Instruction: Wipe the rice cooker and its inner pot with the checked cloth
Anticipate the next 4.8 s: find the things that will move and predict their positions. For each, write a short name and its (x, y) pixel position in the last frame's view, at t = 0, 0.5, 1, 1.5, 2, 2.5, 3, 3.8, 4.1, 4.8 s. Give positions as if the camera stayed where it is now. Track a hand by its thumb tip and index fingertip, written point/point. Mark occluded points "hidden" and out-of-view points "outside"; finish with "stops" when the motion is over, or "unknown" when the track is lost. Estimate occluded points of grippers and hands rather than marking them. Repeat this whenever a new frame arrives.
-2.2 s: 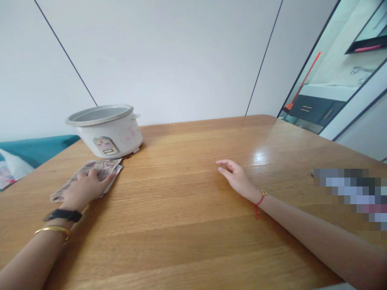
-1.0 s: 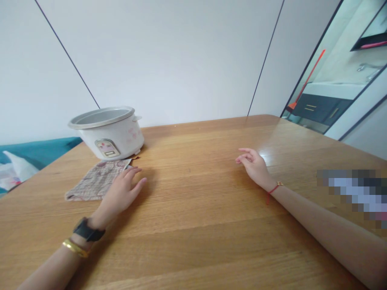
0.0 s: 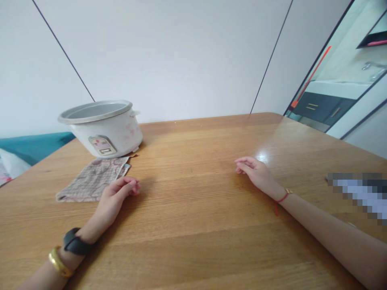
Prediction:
left hand: (137, 183)/(136, 186) (142, 182)/(141, 183) (147, 179)/(145, 183) stops
right hand: (236, 163)/(236, 163) (235, 167)/(233, 168) (233, 169)/(231, 170) (234, 171)/(231, 171) stops

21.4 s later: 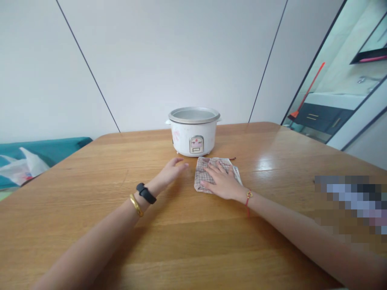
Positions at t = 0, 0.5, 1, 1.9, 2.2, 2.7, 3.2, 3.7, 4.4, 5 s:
checked cloth: (215, 173) (214, 167) (216, 165) (218, 162) (227, 158) (181, 186) (178, 200) (175, 215) (179, 211) (192, 206)
metal inner pot: (194, 115) (196, 115) (197, 115) (156, 153) (152, 186) (171, 187) (174, 198) (177, 186) (182, 183) (186, 179)
left hand: (190, 163)/(186, 159) (177, 115)/(164, 114) (180, 106)/(177, 106) (125, 160)/(98, 126) (131, 194)/(105, 165) (154, 209)/(97, 186) (152, 195)/(124, 155) (154, 203)/(143, 186) (156, 188)/(148, 176) (162, 179)/(161, 171)

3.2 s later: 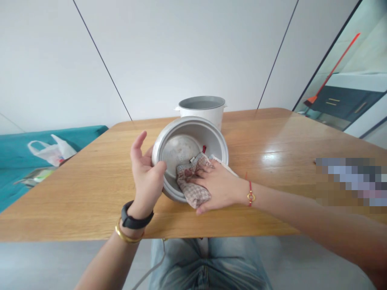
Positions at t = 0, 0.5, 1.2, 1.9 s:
checked cloth: (189, 171) (187, 182) (190, 180) (200, 177)
metal inner pot: (189, 158) (189, 154) (193, 153) (196, 151)
left hand: (171, 161)/(148, 131) (171, 170)/(161, 158) (172, 159)/(165, 151) (176, 153)/(174, 148)

